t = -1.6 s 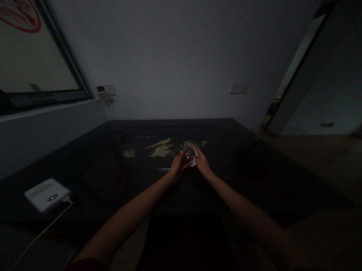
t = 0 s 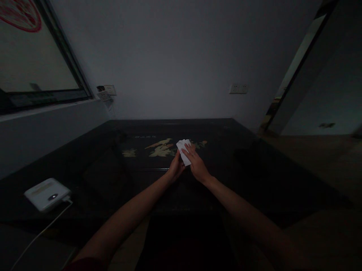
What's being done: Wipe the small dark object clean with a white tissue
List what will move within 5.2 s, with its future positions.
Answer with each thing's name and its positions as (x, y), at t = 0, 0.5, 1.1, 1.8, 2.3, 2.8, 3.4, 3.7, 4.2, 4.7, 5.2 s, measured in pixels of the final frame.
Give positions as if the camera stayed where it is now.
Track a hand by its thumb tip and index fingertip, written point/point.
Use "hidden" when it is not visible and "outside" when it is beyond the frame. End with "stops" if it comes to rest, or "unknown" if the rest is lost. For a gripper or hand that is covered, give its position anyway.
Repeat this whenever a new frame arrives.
white tissue: (184, 152) (192, 153) (181, 153) (190, 149) (188, 151) (194, 156) (187, 152) (193, 152) (186, 152) (193, 152) (182, 153)
right hand: (191, 160)/(181, 148) (194, 158)/(190, 144) (187, 160)/(181, 148) (194, 156)/(190, 144) (194, 158)/(186, 147) (195, 155)/(190, 146) (193, 158)/(185, 147) (195, 156)/(189, 145) (192, 159)/(184, 148) (193, 156)/(190, 143) (189, 161)/(180, 149)

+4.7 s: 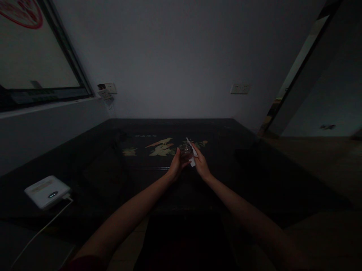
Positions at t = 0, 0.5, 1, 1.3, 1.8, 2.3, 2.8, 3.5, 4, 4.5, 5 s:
white tissue: (193, 151) (182, 152) (193, 151) (193, 154) (194, 154) (193, 156) (193, 154) (188, 149) (190, 147) stops
left hand: (179, 148)/(187, 149) (183, 151)/(187, 148) (179, 148)/(184, 149) (182, 149)/(185, 149) (182, 148)/(184, 148) (182, 149)/(185, 150) (182, 150)/(184, 152) (187, 152)/(188, 151) (183, 149)/(184, 149) (186, 151)/(188, 153) (188, 153)/(189, 155)
right hand: (193, 156)/(191, 143) (189, 160)/(181, 148) (196, 152)/(192, 146) (194, 152)/(190, 149) (195, 151)/(192, 148) (193, 153)/(191, 146) (195, 155)/(193, 144) (192, 157)/(187, 145) (193, 155)/(190, 144) stops

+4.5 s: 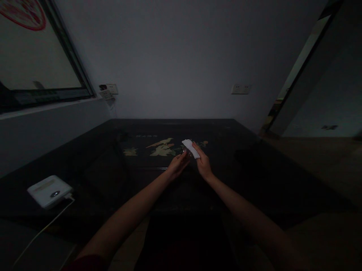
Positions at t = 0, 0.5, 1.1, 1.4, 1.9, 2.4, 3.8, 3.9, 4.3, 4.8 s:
white tissue: (191, 149) (191, 148) (192, 152) (189, 151) (191, 150) (196, 156) (193, 149) (190, 152) (195, 151) (197, 154)
right hand: (196, 155)/(191, 144) (196, 156)/(191, 145) (196, 155)/(191, 145) (194, 157)/(187, 145) (194, 157)/(188, 145) (196, 150)/(192, 145) (196, 153)/(191, 146) (194, 157)/(187, 148) (197, 150)/(192, 145) (199, 148)/(193, 146)

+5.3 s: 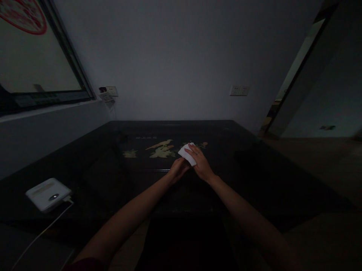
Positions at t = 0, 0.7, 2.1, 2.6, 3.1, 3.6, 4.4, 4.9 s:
white tissue: (187, 154) (197, 157) (197, 154) (184, 154) (197, 156) (193, 149) (195, 152) (197, 156)
right hand: (191, 160)/(184, 149) (198, 149)/(193, 146) (199, 149)/(192, 146) (188, 161)/(181, 151) (198, 149)/(192, 147) (195, 153)/(190, 145) (196, 150)/(191, 146) (198, 149)/(193, 147)

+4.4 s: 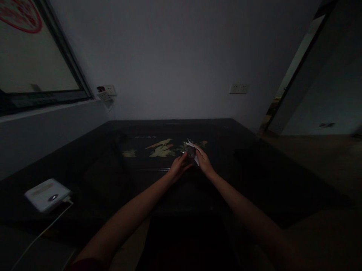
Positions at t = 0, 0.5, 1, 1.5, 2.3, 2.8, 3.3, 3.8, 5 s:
white tissue: (194, 151) (196, 154) (187, 154) (197, 153) (191, 153) (197, 151) (195, 152) (190, 152) (191, 153)
right hand: (196, 149)/(191, 145) (198, 148)/(192, 146) (189, 159)/(182, 150) (198, 148)/(194, 147) (195, 157)/(188, 149) (197, 152)/(192, 146) (195, 149)/(191, 146) (199, 152)/(188, 148) (193, 153)/(188, 148)

